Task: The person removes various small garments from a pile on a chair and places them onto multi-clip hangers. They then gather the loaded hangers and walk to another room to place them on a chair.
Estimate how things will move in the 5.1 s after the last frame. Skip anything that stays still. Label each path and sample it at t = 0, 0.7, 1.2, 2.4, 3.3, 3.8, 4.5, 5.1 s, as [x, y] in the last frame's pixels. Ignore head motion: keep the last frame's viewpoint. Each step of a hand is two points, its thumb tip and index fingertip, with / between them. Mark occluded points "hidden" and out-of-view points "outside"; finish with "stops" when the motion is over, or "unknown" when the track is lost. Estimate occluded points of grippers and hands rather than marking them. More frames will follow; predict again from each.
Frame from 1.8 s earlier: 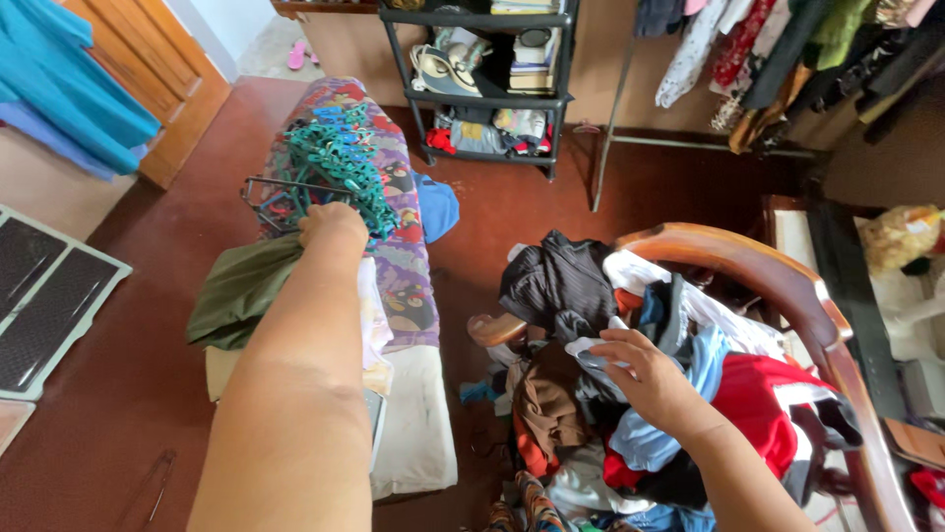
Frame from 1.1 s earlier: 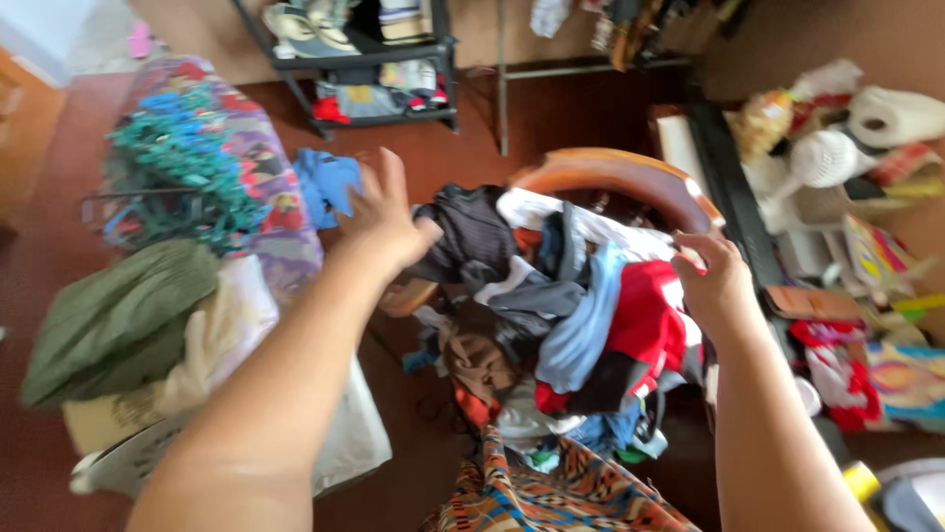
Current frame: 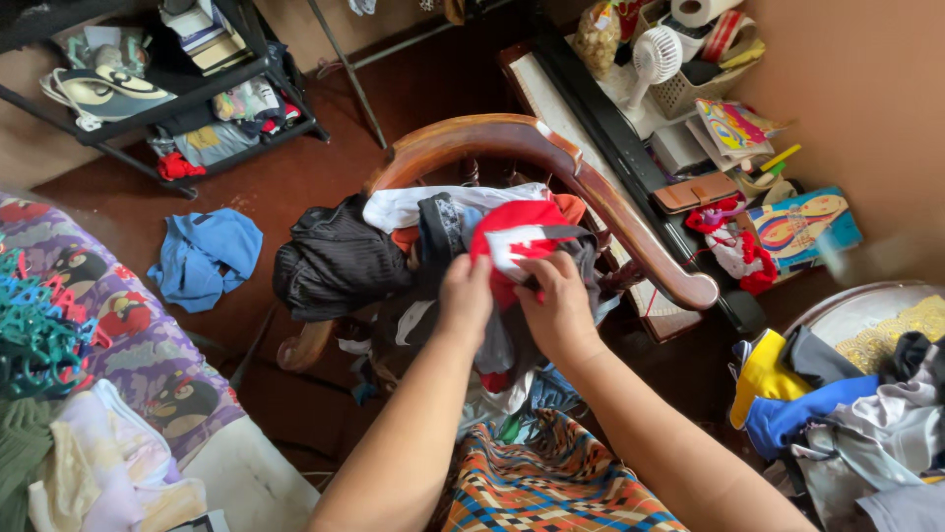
pink clip hanger: hidden [550, 265] [596, 233] [536, 96] [434, 194] [455, 215] [455, 227] [450, 222]
red, black and white underwear: [524, 244] [479, 271] [462, 260] [393, 251] stops
blue underwear: hidden hidden hidden [652, 259] [493, 350] [498, 364] [466, 369] [463, 357]
black underwear: hidden hidden hidden [559, 272] hidden hidden hidden [416, 302]
small black garment with white lettering: hidden hidden hidden [354, 205] [323, 203] stops
left hand: [479, 256]/[480, 261] [413, 283]/[396, 273] [477, 320]/[468, 275] [382, 253]/[312, 198] [482, 277]/[476, 280] [506, 336]/[490, 325] [483, 342]/[469, 329] [433, 274]/[419, 273]
right hand: [519, 295]/[518, 271] [536, 306]/[550, 283] [600, 268]/[592, 284] [757, 99]/[712, 118] [491, 228]/[479, 241] [517, 273]/[509, 278] [514, 271]/[510, 282] [457, 322]/[453, 268]

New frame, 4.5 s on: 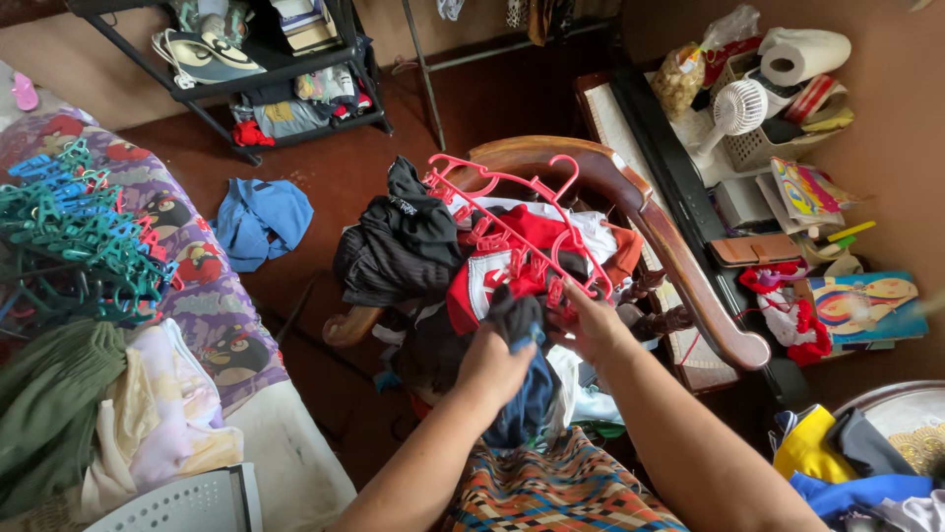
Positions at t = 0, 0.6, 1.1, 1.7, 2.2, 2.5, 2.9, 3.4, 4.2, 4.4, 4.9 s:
pink clip hanger: [520, 233] [519, 228] [519, 220] [501, 230] [512, 243] [505, 249] [506, 248] [513, 248] [522, 215] [515, 215] [536, 245]
black underwear: hidden [487, 296] [478, 322] [478, 322] [478, 322] [478, 322] [478, 322] [478, 322] hidden hidden hidden
small black garment with white lettering: [409, 192] [409, 192] [420, 205] [413, 235] [427, 252] [432, 264] [442, 273] [449, 272] [421, 338] [421, 338] hidden
left hand: [534, 349]/[521, 334] [493, 274]/[477, 271] [426, 202]/[406, 197] [426, 233]/[424, 223] [433, 250]/[438, 242] [432, 259]/[435, 242] [438, 261]/[442, 246] [446, 260]/[454, 256] [521, 346]/[511, 297] [510, 342]/[513, 288] [461, 290]/[467, 290]
right hand: [570, 287]/[563, 296] [508, 325]/[514, 272] [506, 260]/[509, 247] [450, 236]/[458, 224] [456, 245]/[461, 243] [451, 250]/[458, 250] [446, 242]/[449, 243] [456, 253]/[470, 250] [458, 247]/[481, 236] [470, 282]/[478, 269] [484, 350]/[482, 334]

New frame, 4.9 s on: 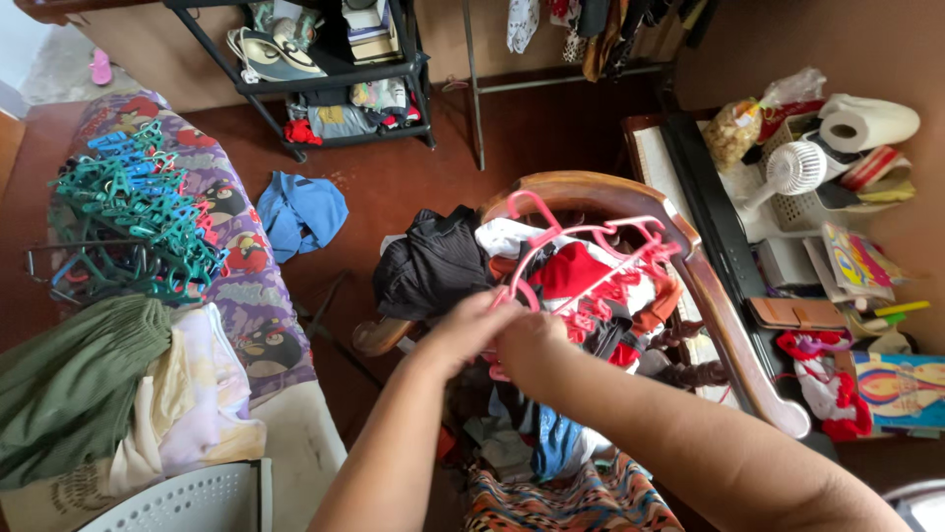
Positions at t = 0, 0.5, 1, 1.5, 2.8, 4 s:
pink clip hanger: [588, 269] [550, 320] [495, 378] outside outside outside
black hanger: [86, 262] [86, 262] [86, 262] [86, 262] [86, 262] [196, 223]
left hand: [507, 305]/[512, 306] [498, 340]/[504, 335] [450, 432]/[446, 410] outside outside outside
right hand: [522, 368]/[521, 352] [606, 280]/[613, 238] [522, 309]/[505, 292] [347, 472]/[331, 445] outside [139, 259]/[149, 262]

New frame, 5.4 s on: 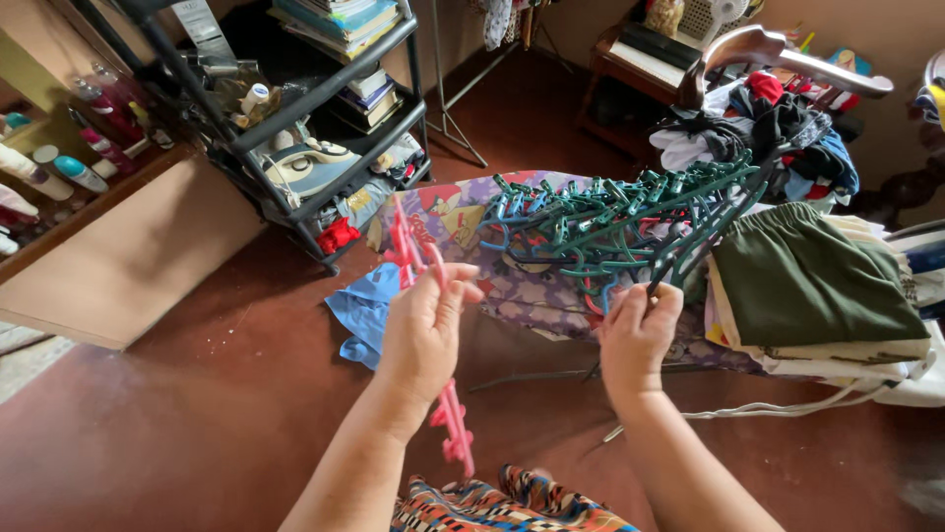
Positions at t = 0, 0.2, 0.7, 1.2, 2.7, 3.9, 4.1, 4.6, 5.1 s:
pink clip hanger: [431, 340] [452, 294] [447, 347] [457, 362] [362, 365] [414, 402] [417, 412] [404, 407] [387, 402]
black hanger: [701, 244] [561, 241] [468, 358] [473, 359] [381, 350] [435, 407] [438, 414] [425, 419] [413, 407]
bunch of green clip hangers: [628, 219] [628, 219] [628, 219] [600, 220] [410, 326] [446, 388] [449, 399] [438, 402] [426, 392]
bunch of blue hangers: [569, 244] [569, 244] [569, 244] [569, 244] [569, 244] [582, 237] [578, 231] [575, 233] [590, 229]
left hand: [459, 278]/[470, 271] [494, 289]/[502, 275] [482, 292]/[490, 277] [479, 295]/[485, 282] [391, 304]/[390, 305] [425, 324]/[425, 307] [427, 327]/[421, 302] [426, 328]/[418, 298] [399, 323]/[388, 293]
right hand: [632, 290]/[634, 295] [550, 310]/[548, 306] [500, 351]/[495, 341] [642, 295]/[672, 286] [406, 259]/[421, 246] [626, 323]/[633, 315] [606, 314]/[612, 304] [582, 331]/[591, 314] [644, 279]/[644, 276]

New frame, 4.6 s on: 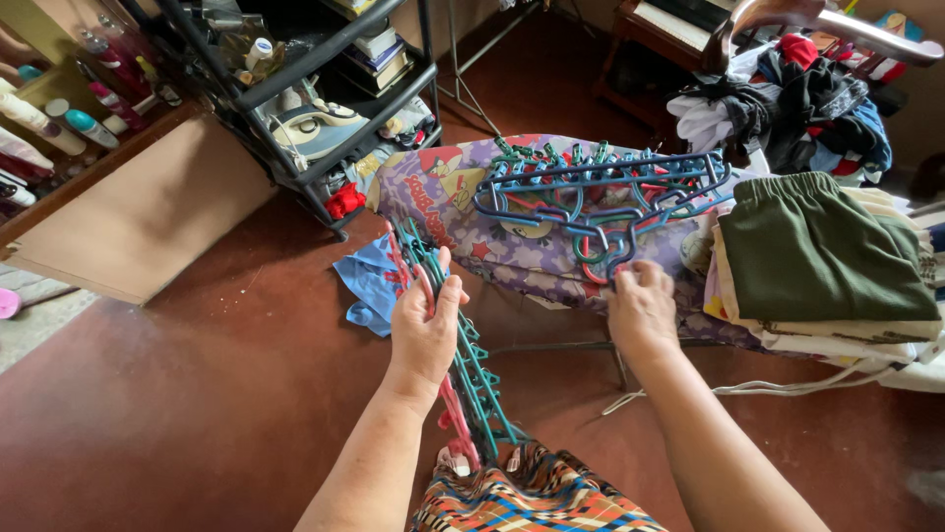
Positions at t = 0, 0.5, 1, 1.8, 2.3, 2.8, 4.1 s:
pink clip hanger: [433, 355] [417, 348] [399, 354] [496, 85] [542, 154] [601, 122] [497, 108]
black hanger: [450, 369] [440, 358] [422, 367] hidden hidden hidden hidden
bunch of green clip hangers: [465, 352] [454, 343] [430, 354] [542, 94] [654, 108] [576, 197] [506, 103]
bunch of blue hangers: [605, 192] [622, 189] [645, 176] [635, 200] [676, 146] [590, 214] [523, 125]
green clip hanger: [569, 166] [569, 166] [569, 166] [569, 166] [569, 166] [616, 224] [568, 151]
left hand: [456, 279]/[447, 251] [430, 273]/[418, 245] [406, 281]/[394, 254] [638, 174]/[616, 170] [673, 199]/[647, 174] [681, 173]/[664, 161] [519, 77]/[518, 75]
right hand: [606, 293]/[617, 276] [675, 240]/[675, 237] [746, 186]/[755, 160] [704, 152]/[692, 157] [679, 154]/[679, 136] [625, 276]/[641, 282] [625, 209]/[631, 214]

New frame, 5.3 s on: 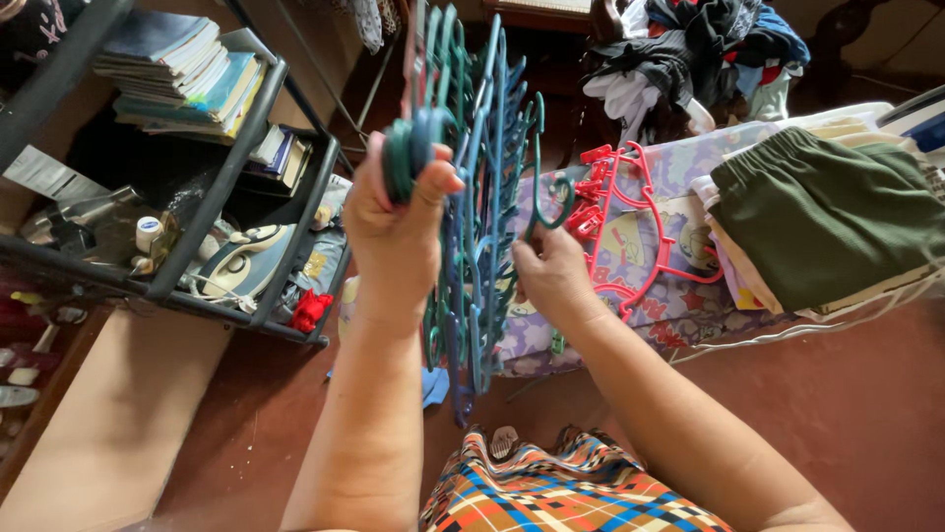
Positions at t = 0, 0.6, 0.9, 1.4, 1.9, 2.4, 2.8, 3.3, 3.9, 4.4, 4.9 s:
pink clip hanger: [413, 163] [385, 132] [353, 181] [329, 154] [346, 120] [376, 185] [373, 174] [502, 242] [459, 307] [489, 381] [455, 500]
bunch of green clip hangers: [447, 199] [431, 189] [402, 210] [377, 155] [408, 182] [369, 192] [412, 226] [524, 273] [488, 309] [539, 356] [474, 459]
bunch of blue hangers: [481, 222] [478, 210] [459, 224] [441, 212] [449, 203] [432, 201] [451, 243] [551, 289] [520, 327] [562, 354] [495, 449]
green clip hanger: [534, 207] [545, 198] [529, 183] [546, 240] [573, 217] [587, 209] [613, 254] [615, 255] [593, 252] [576, 336] [502, 412]
pink clip hanger: [623, 236] [623, 236] [623, 236] [623, 236] [623, 236] [623, 236] [623, 236] [626, 263] [596, 270] [546, 297] [487, 401]
left hand: [448, 168]/[437, 154] [435, 152]/[428, 149] [384, 164]/[385, 163] [397, 171]/[392, 171] [374, 161]/[366, 160] [230, 176]/[239, 172] [435, 182]/[417, 163] [564, 212]/[552, 190] [513, 239]/[502, 231] [539, 273]/[514, 294] [444, 380]/[432, 397]
right hand: [513, 243]/[514, 251] [519, 233]/[518, 237] [503, 259]/[511, 240] [528, 286]/[539, 272] [551, 261]/[555, 250] [583, 246]/[586, 233] [626, 285]/[624, 277] [634, 285]/[663, 304] [632, 258]/[625, 262] [541, 287]/[551, 285] [470, 405]/[470, 374]

